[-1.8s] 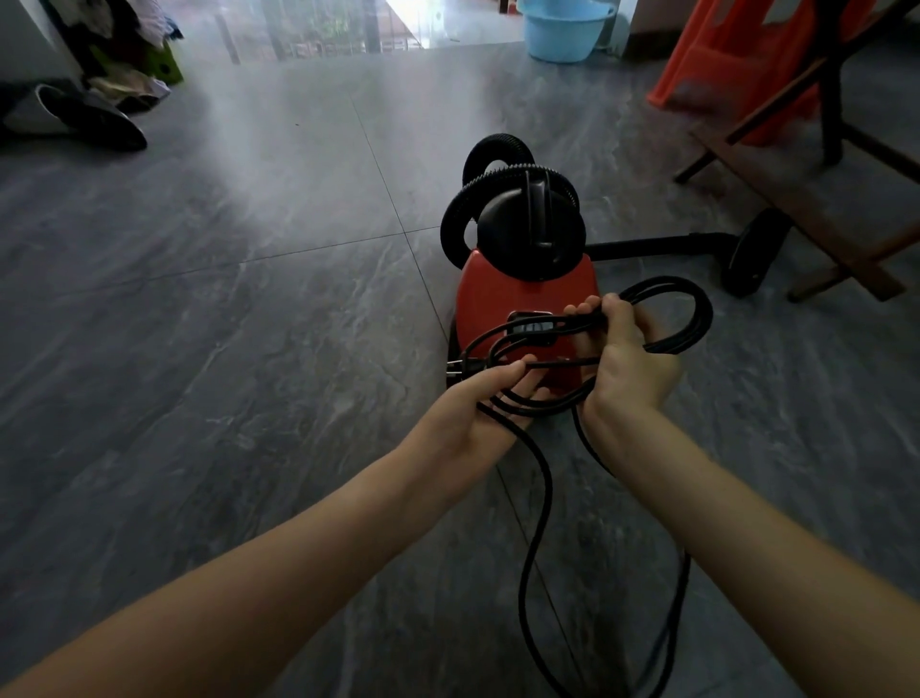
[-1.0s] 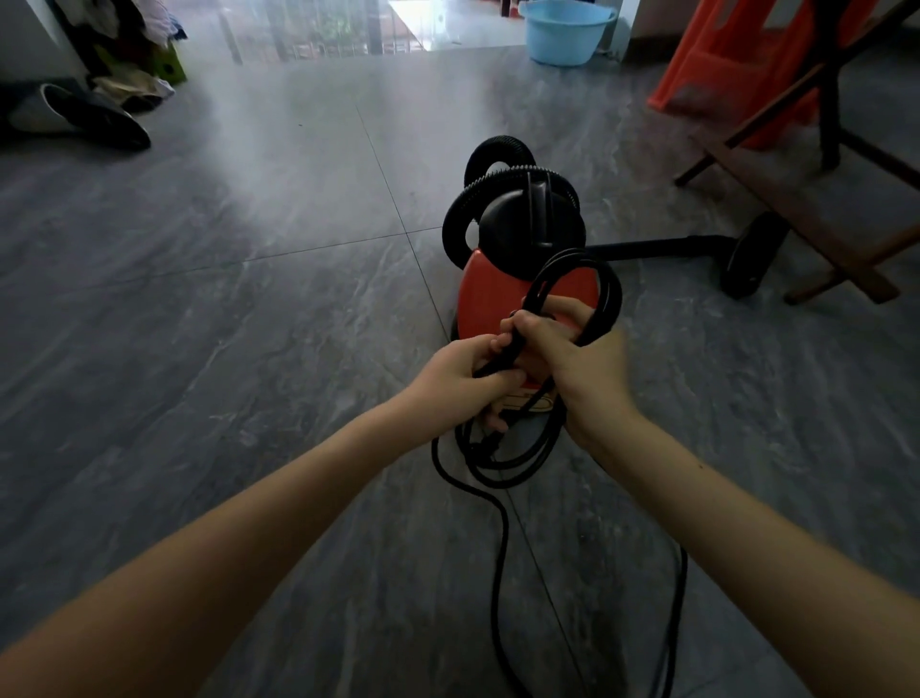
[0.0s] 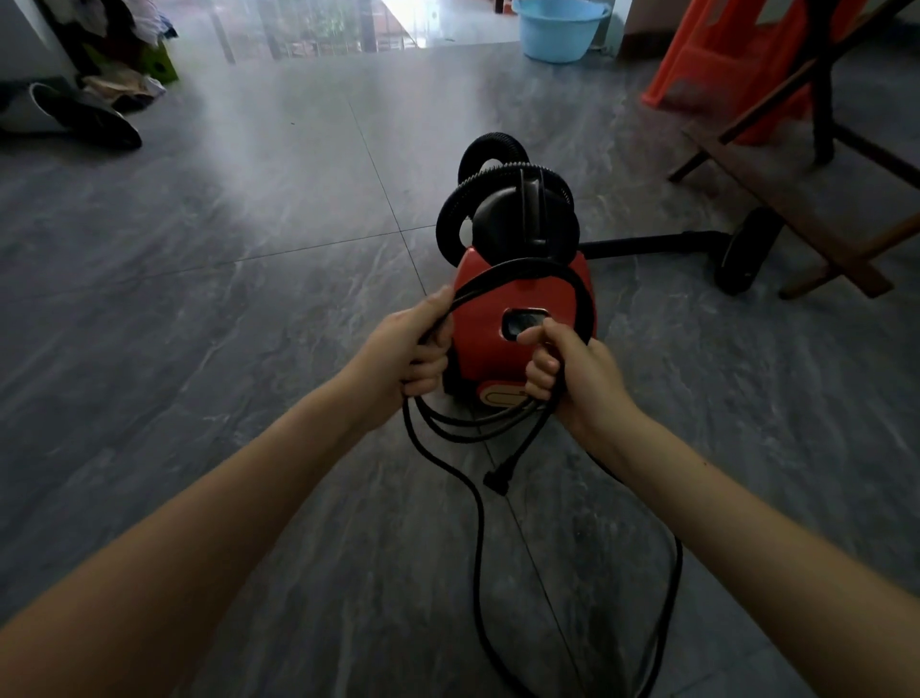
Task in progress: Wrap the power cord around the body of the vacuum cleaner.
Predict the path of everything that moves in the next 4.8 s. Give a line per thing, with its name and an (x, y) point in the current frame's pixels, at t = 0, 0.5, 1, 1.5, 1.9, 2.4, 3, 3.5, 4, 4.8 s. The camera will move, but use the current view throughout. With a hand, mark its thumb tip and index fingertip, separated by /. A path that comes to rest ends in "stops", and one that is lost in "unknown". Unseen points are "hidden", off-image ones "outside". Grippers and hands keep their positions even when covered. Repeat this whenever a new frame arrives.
black power cord with plug: (482, 425) (476, 423) (484, 408) (494, 398) (497, 383) (486, 396) (489, 458) (508, 481) (498, 490) (487, 470)
left hand: (453, 291)/(446, 341) (421, 288)/(392, 330) (417, 280)/(403, 330) (465, 351)/(459, 345) (470, 359)/(457, 365) (446, 355)/(428, 340) (431, 347)/(430, 322) (488, 363)/(478, 315) (490, 360)/(480, 304) (501, 373)/(488, 325)
right hand: (542, 325)/(518, 345) (504, 349)/(491, 366) (517, 334)/(497, 352) (565, 310)/(545, 332) (571, 295)/(546, 320) (539, 330)/(517, 356) (517, 367)/(520, 344) (493, 346)/(491, 356) (495, 342)/(499, 353) (503, 322)/(498, 331)

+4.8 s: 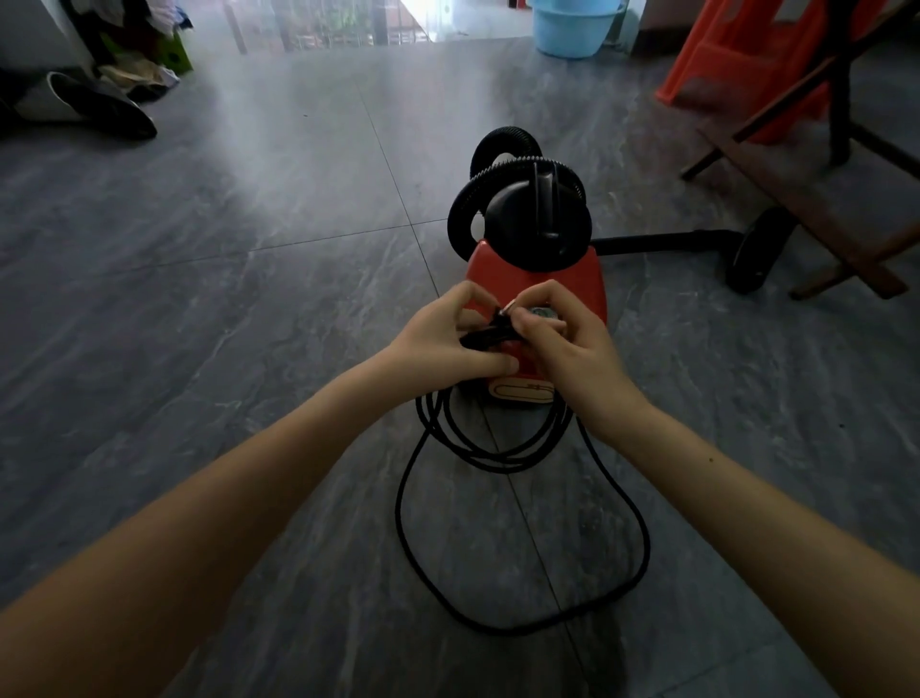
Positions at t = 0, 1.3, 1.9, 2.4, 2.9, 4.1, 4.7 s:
black power cord with plug: (497, 459) (484, 423) (489, 437) (500, 427) (493, 437) (486, 437) (491, 421)
left hand: (513, 363)/(501, 316) (475, 353)/(448, 371) (514, 378)/(485, 388) (490, 361)/(466, 387) (486, 339)/(472, 359) (493, 344)/(482, 359) (486, 395)/(483, 391)
right hand: (516, 313)/(511, 322) (537, 330)/(532, 328) (498, 390)/(504, 388) (535, 337)/(566, 348) (522, 359)/(540, 372) (513, 356)/(531, 375) (488, 382)/(504, 392)

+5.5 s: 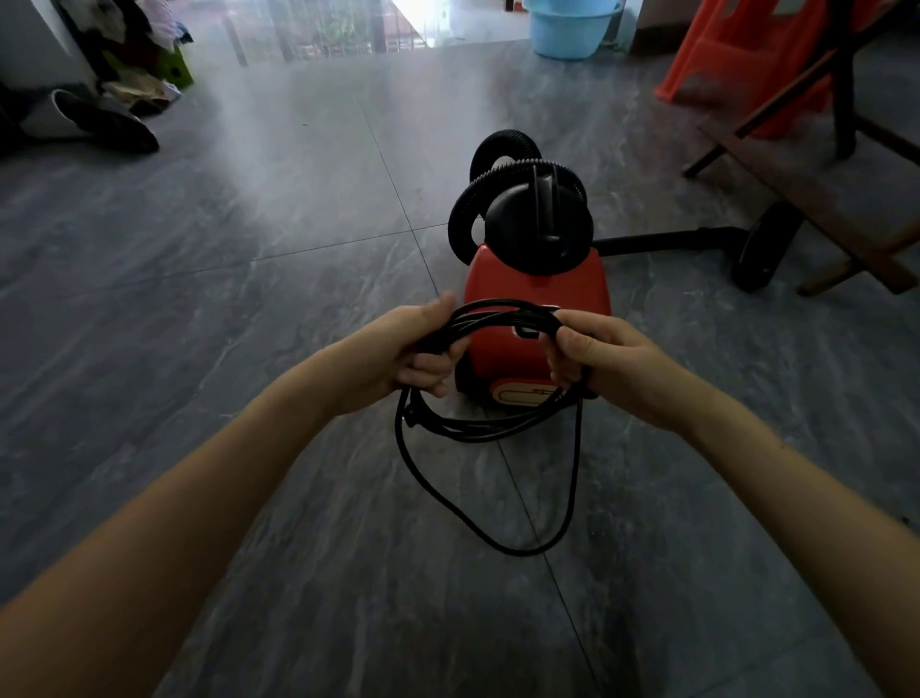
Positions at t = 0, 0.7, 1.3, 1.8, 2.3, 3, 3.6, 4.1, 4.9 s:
black power cord with plug: (492, 429) (496, 445) (496, 470) (501, 473) (489, 463) (502, 464) (511, 461) (516, 458) (508, 455)
left hand: (464, 306)/(455, 358) (502, 358)/(472, 386) (511, 384)/(496, 413) (498, 366)/(462, 402) (517, 411)/(504, 414) (512, 388)/(509, 407) (418, 374)/(460, 413) (447, 387)/(463, 372) (456, 388)/(487, 378)
right hand: (549, 335)/(532, 352) (532, 349)/(541, 366) (512, 399)/(508, 413) (553, 375)/(553, 397) (503, 378)/(520, 416) (497, 375)/(506, 417) (520, 364)/(537, 395) (533, 360)/(536, 394) (528, 345)/(531, 382)

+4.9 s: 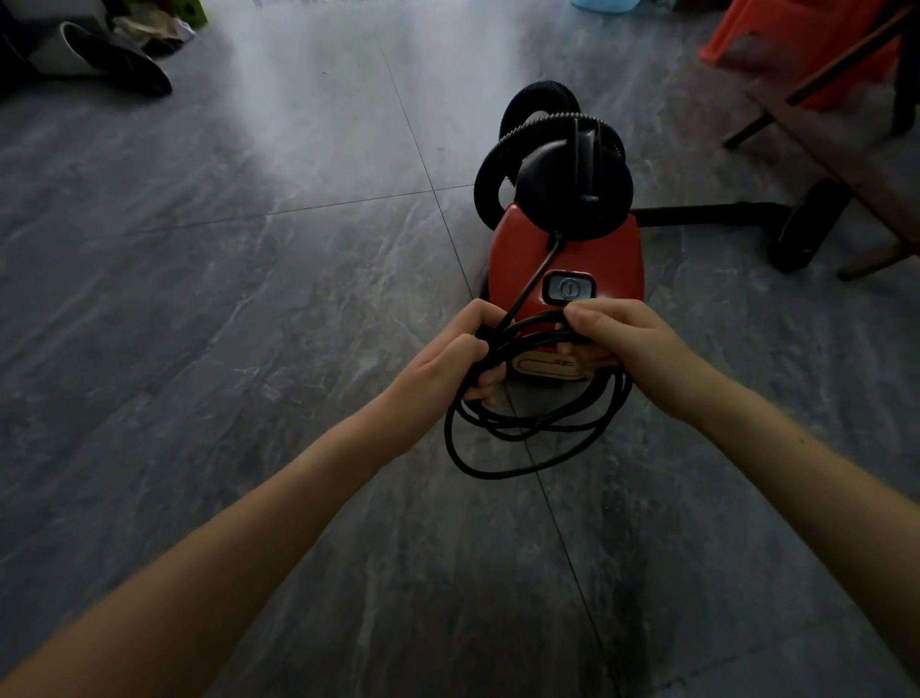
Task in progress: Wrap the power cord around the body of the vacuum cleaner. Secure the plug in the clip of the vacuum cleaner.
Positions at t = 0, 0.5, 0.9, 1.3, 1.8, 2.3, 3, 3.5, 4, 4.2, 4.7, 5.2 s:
black power cord with plug: (535, 423) (508, 410) (525, 389) (543, 389) (559, 411) (549, 408) (551, 399) (550, 401) (545, 409) (545, 410) (548, 406) (542, 413)
left hand: (483, 351)/(517, 342) (502, 340)/(516, 342) (519, 297)/(521, 308) (520, 306)/(521, 299) (546, 335)/(544, 343) (526, 327)/(527, 351) (515, 349)/(504, 344) (513, 350)/(512, 350) (502, 353)/(505, 361) (503, 355)/(502, 366) (501, 356)/(503, 338) (499, 356)/(503, 343)
right hand: (562, 310)/(563, 349) (520, 388)/(513, 285) (541, 336)/(541, 327) (589, 316)/(587, 317) (605, 348)/(614, 360) (632, 340)/(597, 367) (617, 342)/(614, 362) (618, 346)/(609, 367) (609, 351)/(598, 366) (608, 350)/(602, 369) (612, 358)/(612, 363) (605, 359)/(604, 373)

